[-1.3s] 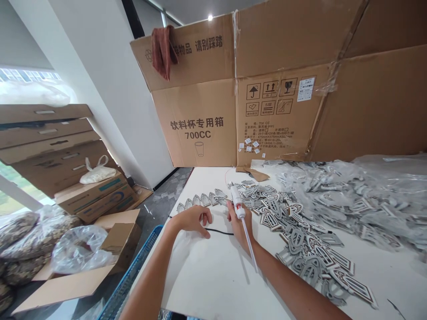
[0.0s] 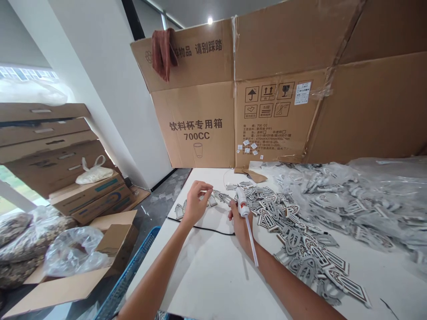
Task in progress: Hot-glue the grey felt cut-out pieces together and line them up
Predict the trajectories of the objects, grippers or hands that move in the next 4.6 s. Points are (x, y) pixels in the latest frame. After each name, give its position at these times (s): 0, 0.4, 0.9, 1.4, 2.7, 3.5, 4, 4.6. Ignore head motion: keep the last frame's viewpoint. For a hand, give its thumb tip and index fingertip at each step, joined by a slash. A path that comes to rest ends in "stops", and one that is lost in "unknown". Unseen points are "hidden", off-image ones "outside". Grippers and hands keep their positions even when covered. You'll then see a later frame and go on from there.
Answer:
white hot glue gun: (242, 202) (241, 201) (239, 201) (242, 201) (239, 203) (226, 205) stops
grey pointed felt cut-out: (224, 199) (226, 200) (227, 202) (225, 201) (220, 197) (209, 193) stops
left hand: (212, 190)/(214, 189) (221, 198)/(221, 195) (224, 201)/(224, 199) (222, 199)/(223, 200) (222, 200)/(218, 200) (214, 193)/(211, 190) stops
right hand: (232, 199)/(232, 209) (231, 200)/(230, 208) (229, 200)/(229, 208) (231, 200)/(229, 200) (230, 199)/(224, 204) (219, 208)/(217, 217) (221, 207)/(219, 219) (221, 205)/(219, 222)

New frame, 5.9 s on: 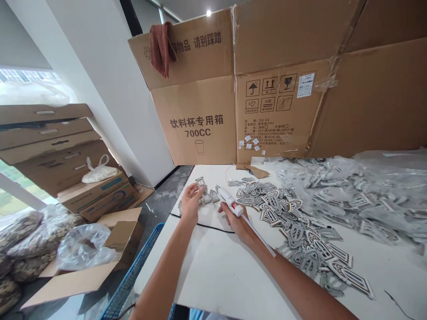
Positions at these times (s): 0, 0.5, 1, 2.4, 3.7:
grey pointed felt cut-out: (200, 184) (206, 187) (210, 186) (207, 189) (223, 185)
left hand: (204, 187)/(199, 185) (209, 188)/(205, 186) (213, 189)/(207, 188) (211, 188)/(207, 188) (231, 191)/(229, 182)
right hand: (222, 202)/(220, 213) (221, 204)/(220, 214) (220, 203)/(220, 214) (220, 204)/(224, 218) (230, 199)/(231, 205)

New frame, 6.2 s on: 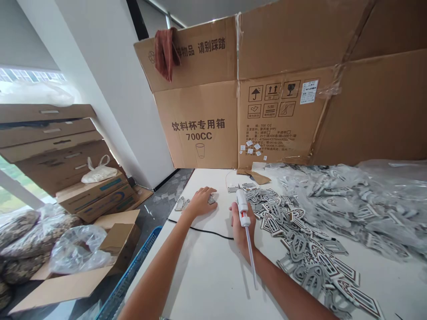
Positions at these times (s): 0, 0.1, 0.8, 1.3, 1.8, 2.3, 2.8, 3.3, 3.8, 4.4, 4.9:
grey pointed felt cut-out: hidden hidden (228, 198) (223, 207) (223, 208) (225, 204) (224, 205) (225, 205) (227, 208) (227, 208) (228, 203)
left hand: (218, 202)/(219, 193) (222, 200)/(223, 189) (230, 201)/(228, 198) (191, 247)/(194, 233) (183, 245)/(179, 241) (223, 205)/(221, 207) (224, 208)/(224, 205) (224, 209)/(224, 197) (225, 210)/(234, 196) (224, 209)/(235, 199) (224, 210)/(232, 206)

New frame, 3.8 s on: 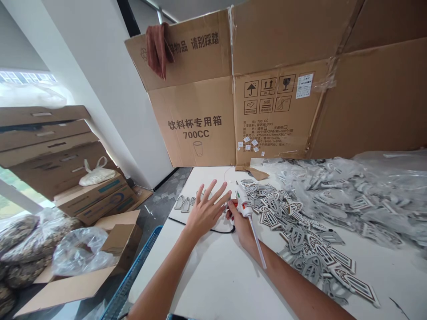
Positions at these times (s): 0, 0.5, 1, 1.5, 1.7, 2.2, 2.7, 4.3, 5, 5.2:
white hot glue gun: (243, 201) (243, 201) (243, 200) (243, 201) (239, 202) (221, 209) (222, 208) stops
grey pointed felt cut-out: (225, 204) (225, 205) (226, 200) (223, 200) (216, 194) (208, 189) (209, 188) (205, 189) (200, 189) (201, 190)
left hand: (224, 207)/(232, 193) (223, 206)/(233, 196) (223, 207)/(230, 202) (226, 203)/(221, 209) (219, 197)/(214, 199) (211, 191)/(209, 192) (211, 191)/(210, 191) (204, 193)/(208, 189) (207, 190)/(205, 188) (209, 191)/(205, 189)
right hand: (229, 200)/(229, 205) (229, 200)/(229, 205) (229, 200)/(228, 207) (229, 199)/(229, 201) (228, 201)/(226, 204) (217, 212)/(219, 218) (218, 210)/(222, 218) (219, 211)/(223, 218) (220, 207)/(219, 210) unknown

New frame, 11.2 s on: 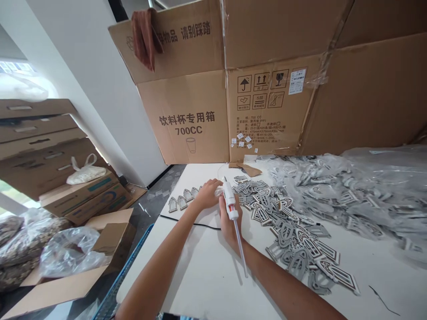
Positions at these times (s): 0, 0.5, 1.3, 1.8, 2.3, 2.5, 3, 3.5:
grey pointed felt cut-out: hidden (226, 182) (211, 213) (213, 212) stops
left hand: (223, 193)/(225, 188) (226, 186)/(222, 186) (166, 263)/(175, 232) (199, 254)/(198, 236) (202, 238)/(199, 236) (203, 225)/(201, 226) (210, 206)/(214, 204) (211, 209)/(217, 205)
right hand: (222, 198)/(223, 199) (229, 195)/(223, 201) (216, 200)/(216, 204) (218, 198)/(218, 205) (218, 198)/(218, 202) stops

